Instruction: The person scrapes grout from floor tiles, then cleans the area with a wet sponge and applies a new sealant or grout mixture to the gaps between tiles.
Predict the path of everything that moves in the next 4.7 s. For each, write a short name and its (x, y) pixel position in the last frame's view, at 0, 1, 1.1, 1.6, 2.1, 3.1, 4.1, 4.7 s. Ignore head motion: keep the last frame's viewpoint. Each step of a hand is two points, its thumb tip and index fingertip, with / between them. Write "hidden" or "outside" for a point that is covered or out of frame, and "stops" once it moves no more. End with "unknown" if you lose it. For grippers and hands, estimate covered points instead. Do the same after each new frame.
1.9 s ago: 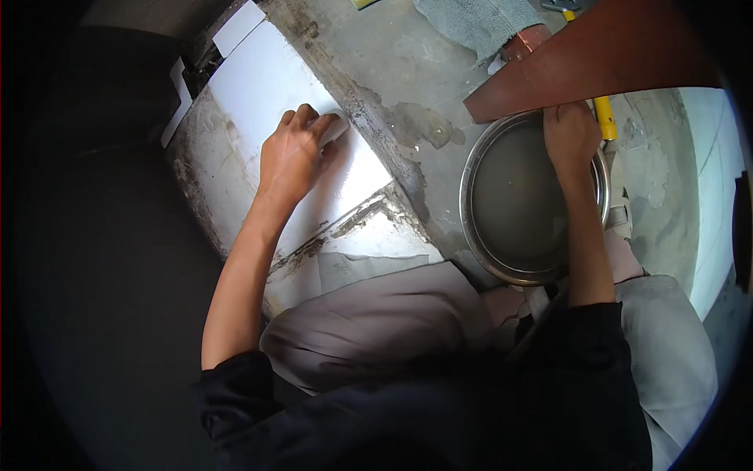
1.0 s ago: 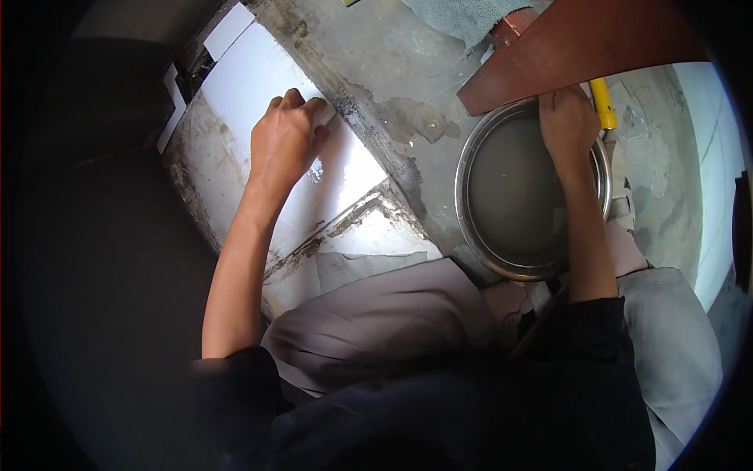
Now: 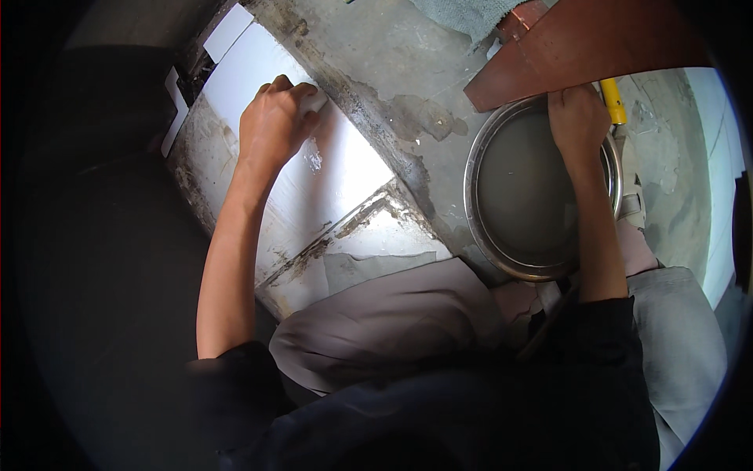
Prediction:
white scrubbing block: (312, 102) (313, 106) (303, 92) (306, 95) (302, 83) (319, 99) (294, 79) (297, 77)
left hand: (309, 120)/(315, 96) (311, 122)/(315, 99) (299, 105)/(301, 83) (300, 105)/(304, 83) (296, 96)/(303, 75) (309, 109)/(313, 93) (289, 93)/(293, 71) (291, 88)/(297, 68)
right hand: (554, 74)/(553, 73) (553, 74)/(553, 73) (553, 73)/(552, 73) (554, 75)/(554, 74) (554, 75)/(555, 74) (554, 74)/(555, 75) (556, 78)/(559, 77) (557, 83)/(564, 90)

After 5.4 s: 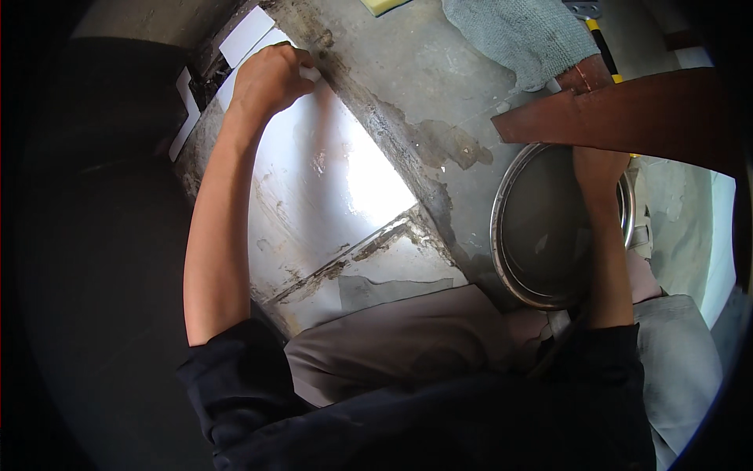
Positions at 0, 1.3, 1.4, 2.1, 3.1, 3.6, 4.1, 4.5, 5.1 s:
white scrubbing block: (308, 73) (316, 80) (320, 83) (327, 95) (343, 120) (350, 125) (331, 107) (326, 100) (312, 164)
left hand: (301, 84)/(307, 63) (306, 89)/(316, 71) (310, 94)/(319, 75) (320, 108)/(326, 87) (333, 136)/(340, 114) (339, 141)/(346, 118) (322, 123)/(329, 98) (317, 110)/(324, 90) (319, 181)/(311, 157)
right hand: (577, 118)/(584, 113) (576, 118)/(584, 106) (576, 118)/(582, 107) (577, 116)/(585, 116) (575, 109)/(578, 108) (576, 108)/(579, 104) (577, 110)/(582, 108) (576, 112)/(582, 115) (594, 104)/(595, 95)

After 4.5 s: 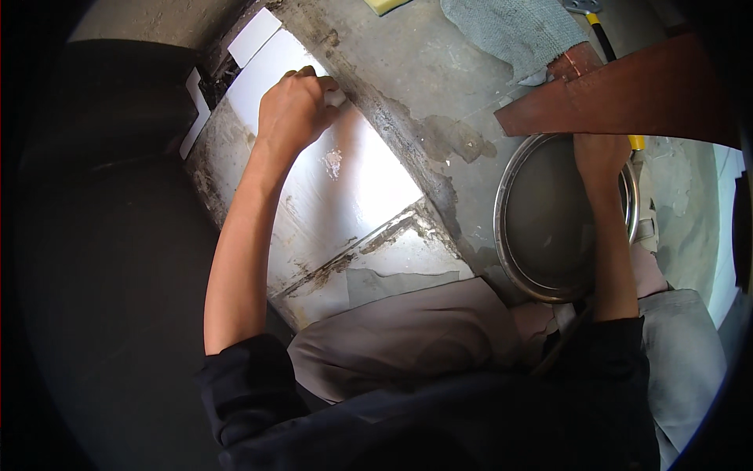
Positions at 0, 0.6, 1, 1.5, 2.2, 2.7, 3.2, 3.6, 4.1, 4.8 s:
white scrubbing block: (334, 98) (321, 160) (324, 178) (358, 140) (336, 65) (339, 72) (322, 47) (313, 44) (322, 57) (315, 49)
left hand: (326, 108)/(332, 89) (329, 176)/(320, 153) (331, 184)/(315, 167) (320, 174)/(328, 144) (248, 167)/(253, 155) (242, 175)/(248, 160) (249, 173)/(249, 162) (304, 169)/(281, 152) (297, 175)/(276, 159) (314, 169)/(287, 150)
right hand: (579, 107)/(585, 110) (596, 98)/(598, 90) (584, 168)/(582, 142) (347, 173)/(371, 116) (341, 74)/(338, 51) (341, 77)/(335, 60) (329, 54)/(322, 39) (320, 50)/(311, 36) (329, 65)/(319, 51) (325, 56)/(311, 44)

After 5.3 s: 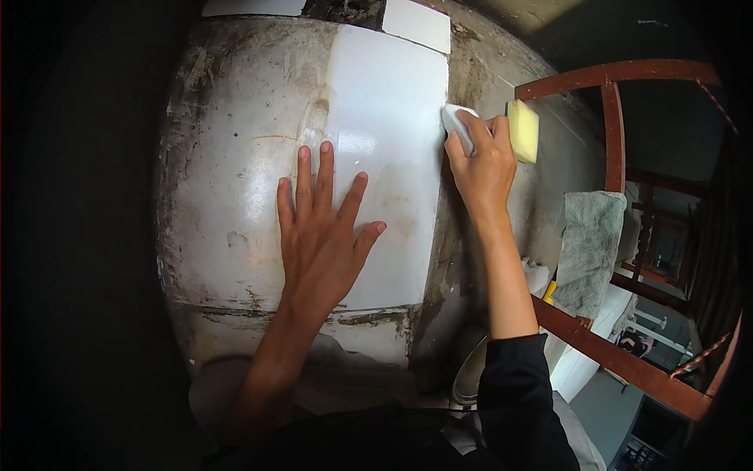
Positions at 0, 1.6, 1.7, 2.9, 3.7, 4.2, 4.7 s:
white scrubbing block: (459, 125) (469, 88) (466, 95) (459, 104) (468, 112) (482, 126) (376, 278)
left hand: (377, 225)/(360, 180) (383, 228)/(365, 178) (382, 228)/(365, 178) (383, 229)/(363, 180) (386, 228)/(366, 178) (384, 224)/(362, 181) (347, 180)/(325, 147)
right hand: (453, 139)/(460, 120) (466, 102)/(473, 85) (464, 108)/(471, 90) (462, 107)/(467, 89) (466, 126)/(473, 107) (479, 136)/(489, 120) (371, 296)/(396, 266)

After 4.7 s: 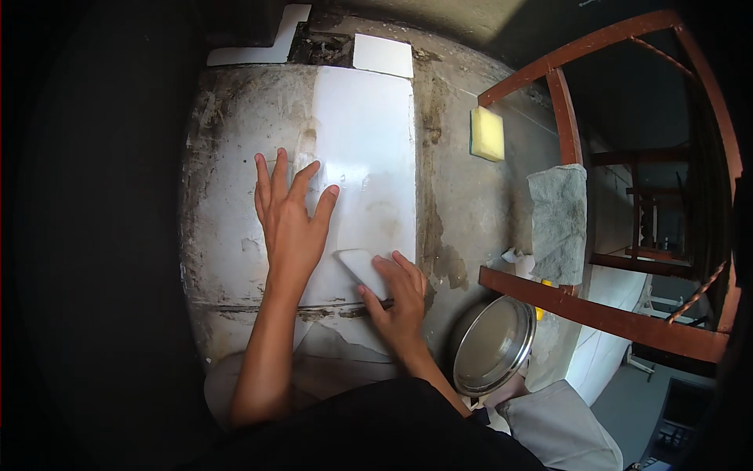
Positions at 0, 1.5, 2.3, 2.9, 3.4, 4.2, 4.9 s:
yellow and black scraper: hidden (567, 342) (449, 228) (437, 209) (438, 211) (442, 213) (436, 212)
left hand: (330, 192)/(310, 168) (303, 205)/(287, 179) (290, 172)/(279, 152) (299, 175)/(287, 155) unknown
right hand: (363, 291)/(381, 261) (548, 358)/(549, 357) (414, 275)/(429, 229) (401, 259)/(416, 218) (410, 260)/(418, 218) (408, 258)/(419, 218) (404, 254)/(416, 215)

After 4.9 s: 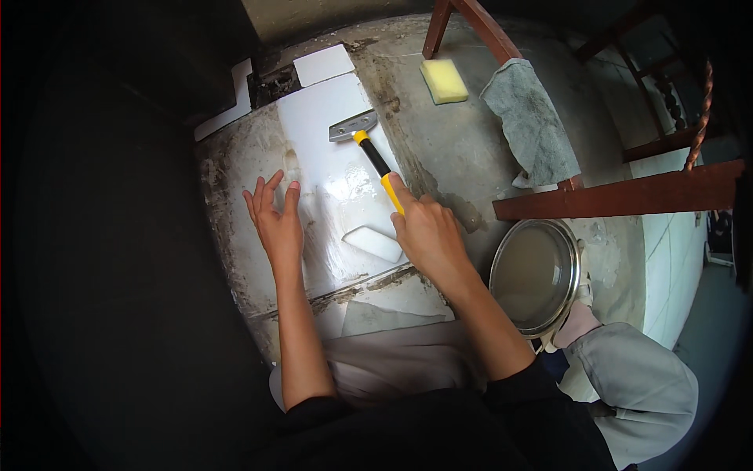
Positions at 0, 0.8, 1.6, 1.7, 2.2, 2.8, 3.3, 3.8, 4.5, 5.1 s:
yellow and black scraper: (379, 164) (380, 162) (379, 156) (379, 161) (378, 155) (378, 158) (370, 149) (376, 157) stops
right hand: (401, 215)/(400, 177) (401, 214)/(401, 176) (398, 213)/(399, 175) (399, 214)/(400, 176) (398, 209)/(401, 171) (397, 210)/(401, 172) (388, 203)/(392, 166) (390, 211)/(397, 173) stops

